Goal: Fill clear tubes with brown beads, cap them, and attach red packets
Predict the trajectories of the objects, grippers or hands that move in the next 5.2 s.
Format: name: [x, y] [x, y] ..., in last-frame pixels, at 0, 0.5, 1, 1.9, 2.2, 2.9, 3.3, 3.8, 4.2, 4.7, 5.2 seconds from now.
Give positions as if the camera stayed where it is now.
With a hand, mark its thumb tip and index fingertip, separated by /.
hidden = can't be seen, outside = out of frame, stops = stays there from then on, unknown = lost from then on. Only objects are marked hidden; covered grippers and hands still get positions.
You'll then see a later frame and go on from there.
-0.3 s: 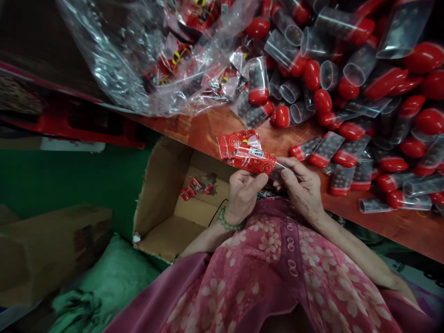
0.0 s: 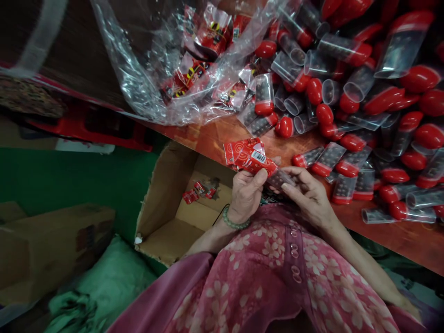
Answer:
clear bead tube with red cap: [279, 178] [278, 174] [270, 172] [202, 195] hidden hidden hidden hidden hidden hidden hidden
red printed packet sleeve: [257, 162] [260, 159] [259, 161] [199, 195] hidden hidden hidden hidden hidden hidden hidden
clear bead tube with red cap: [308, 157] [308, 157] [308, 157] [308, 157] [307, 160] [303, 156] [326, 153] [302, 167] [282, 178] [278, 183] [278, 187]
red printed packet sleeve: hidden hidden hidden hidden hidden [250, 148] [252, 150] [260, 160] [262, 173] [267, 181] [268, 186]
left hand: [274, 169]/[278, 171] [275, 163]/[286, 161] [275, 170]/[286, 172] [213, 203]/[222, 198] [205, 196]/[198, 180] [252, 158]/[259, 153] [253, 156]/[256, 153] [266, 170]/[263, 166] [270, 183]/[265, 180] [272, 188]/[267, 186] [274, 193]/[274, 188]
right hand: [281, 185]/[277, 171] [280, 183]/[281, 171] [264, 187]/[282, 177] [267, 210]/[278, 204] [296, 169]/[302, 158] [305, 160]/[295, 147] [314, 159]/[306, 146] [300, 176]/[289, 159] [284, 186]/[276, 171] [281, 190]/[280, 182] [279, 195]/[271, 182]

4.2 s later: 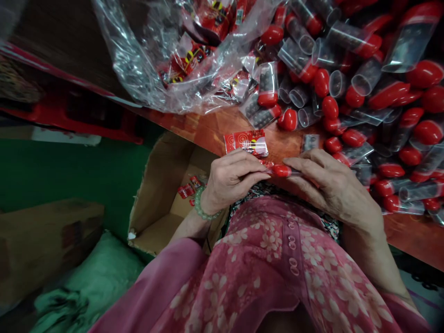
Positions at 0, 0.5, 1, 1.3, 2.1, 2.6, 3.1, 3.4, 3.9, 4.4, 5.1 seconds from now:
clear bead tube with red cap: [287, 171] [281, 177] [281, 181] [284, 181] [290, 169] [292, 167] [296, 170] [293, 170] [285, 182] hidden hidden
red printed packet sleeve: [266, 166] [269, 175] [270, 180] [264, 181] [269, 160] [272, 159] [274, 158] [283, 164] [282, 179] hidden hidden
clear bead tube with red cap: [310, 145] [310, 145] [310, 145] [310, 145] [310, 145] [310, 145] [310, 145] [310, 145] [310, 145] [310, 144] [300, 154]
left hand: [273, 176]/[269, 173] [275, 182]/[269, 180] [277, 186]/[276, 182] [278, 187]/[268, 187] [284, 165]/[280, 170] [292, 163]/[289, 168] [295, 165]/[300, 166] [302, 173]/[303, 180] [299, 195]/[298, 200] [200, 204]/[186, 209] [250, 153]/[258, 148]
right hand: [288, 180]/[279, 164] [283, 184]/[281, 177] [282, 188]/[273, 176] [284, 189]/[273, 184] [289, 172]/[283, 164] [293, 173]/[291, 155] [289, 179]/[293, 169] [286, 188]/[306, 169] [280, 208]/[290, 187] [308, 157]/[305, 143] [306, 159]/[295, 144]

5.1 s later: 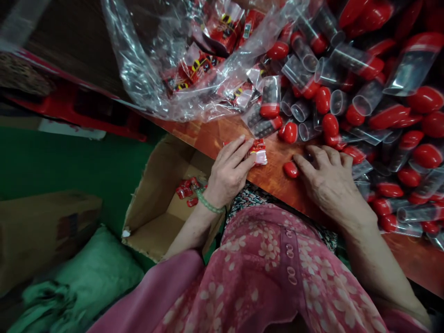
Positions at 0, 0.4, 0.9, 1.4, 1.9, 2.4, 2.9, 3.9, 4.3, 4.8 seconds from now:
clear bead tube with red cap: [298, 166] [297, 164] [299, 172] [282, 180] [278, 187] [283, 191] [286, 179] [279, 176] [278, 176] [260, 177]
red printed packet sleeve: [253, 151] [247, 148] [258, 163] [265, 178] [264, 185] [260, 187] [267, 168] [270, 157] [275, 172] [258, 173]
left hand: [249, 163]/[257, 157] [251, 160]/[256, 155] [264, 169]/[256, 168] [269, 183]/[263, 180] [275, 195]/[277, 185] [275, 199]/[273, 194] [281, 175]/[289, 180] [284, 167]/[286, 178] [289, 187]/[292, 188] [275, 189]/[283, 182]
right hand: [304, 172]/[294, 156] [295, 176]/[290, 160] [294, 183]/[288, 167] [285, 191]/[278, 178] [280, 195]/[274, 188] [281, 196]/[274, 193] [286, 179]/[282, 173] [280, 195]/[286, 165] [281, 198]/[289, 177] [266, 196]/[266, 188]

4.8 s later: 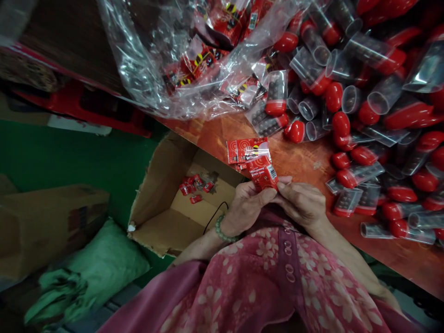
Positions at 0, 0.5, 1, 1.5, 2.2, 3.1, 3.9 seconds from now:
clear bead tube with red cap: [265, 178] [186, 191] hidden hidden hidden hidden hidden
red printed packet sleeve: [263, 174] [184, 190] hidden hidden hidden hidden hidden
clear bead tube with red cap: [348, 202] [348, 202] [348, 202] [348, 202] [368, 205] [386, 225] [344, 217]
red printed packet sleeve: hidden hidden hidden [257, 149] [252, 150] [298, 200] [289, 204]
left hand: [281, 192]/[288, 184] [201, 195]/[197, 195] [252, 170]/[259, 152] [252, 160]/[256, 156] [253, 150]/[252, 149] [299, 208]/[295, 203] [301, 209]/[294, 205]
right hand: [271, 198]/[271, 190] [266, 167]/[262, 155] [262, 166]/[256, 161] [315, 192]/[313, 186] [343, 206]/[338, 190] [355, 216]/[375, 203] [325, 212]/[333, 205]

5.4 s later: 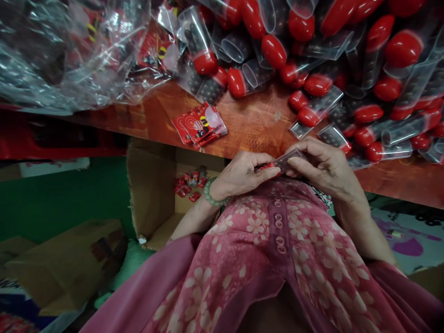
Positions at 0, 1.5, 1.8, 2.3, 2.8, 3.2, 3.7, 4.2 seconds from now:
clear bead tube with red cap: [284, 161] [270, 145] [271, 143] [270, 143] [268, 140] [265, 135] [265, 139] [264, 130]
red printed packet sleeve: [266, 167] [241, 125] [245, 125] [247, 124] [246, 120] [244, 115] stops
left hand: [283, 173]/[277, 178] [261, 137]/[269, 141] [263, 140]/[275, 140] [263, 136]/[274, 134] [258, 130]/[273, 128] [256, 125]/[274, 129] [263, 127]/[271, 135] [259, 126]/[269, 130]
right hand: [286, 159]/[282, 161] [268, 156]/[266, 153] [268, 156]/[266, 156] [260, 159]/[261, 155] [262, 156]/[262, 148] [261, 151]/[261, 150] [260, 154]/[260, 149] [260, 149]/[260, 150]

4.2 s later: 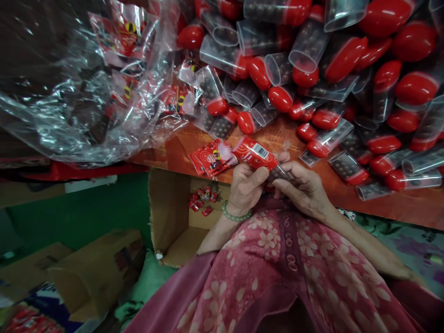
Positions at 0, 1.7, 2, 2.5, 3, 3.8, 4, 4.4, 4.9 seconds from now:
clear bead tube with red cap: [275, 169] [194, 218] hidden hidden hidden hidden hidden hidden hidden
red printed packet sleeve: [255, 154] [193, 219] hidden hidden hidden hidden hidden hidden hidden
clear bead tube with red cap: hidden [268, 112] [268, 112] [268, 112] [270, 105] [287, 144] [273, 168] [264, 179] [263, 186]
red printed packet sleeve: hidden hidden [209, 160] [208, 154] [215, 154] [201, 157] [224, 172] [233, 186] [241, 191]
left hand: [270, 167]/[280, 163] [201, 221]/[190, 214] [212, 184]/[199, 169] [217, 162]/[220, 160] [217, 159]/[216, 162] [218, 164]/[215, 170] [234, 177]/[227, 178] [245, 187]/[240, 186] [254, 195]/[254, 190]
right hand: [272, 183]/[272, 181] [256, 202]/[259, 194] [254, 190]/[256, 188] [256, 183]/[258, 182] [269, 124]/[254, 108] [294, 154]/[295, 134] [278, 176]/[280, 162] [275, 185]/[262, 183] [271, 193]/[257, 189]

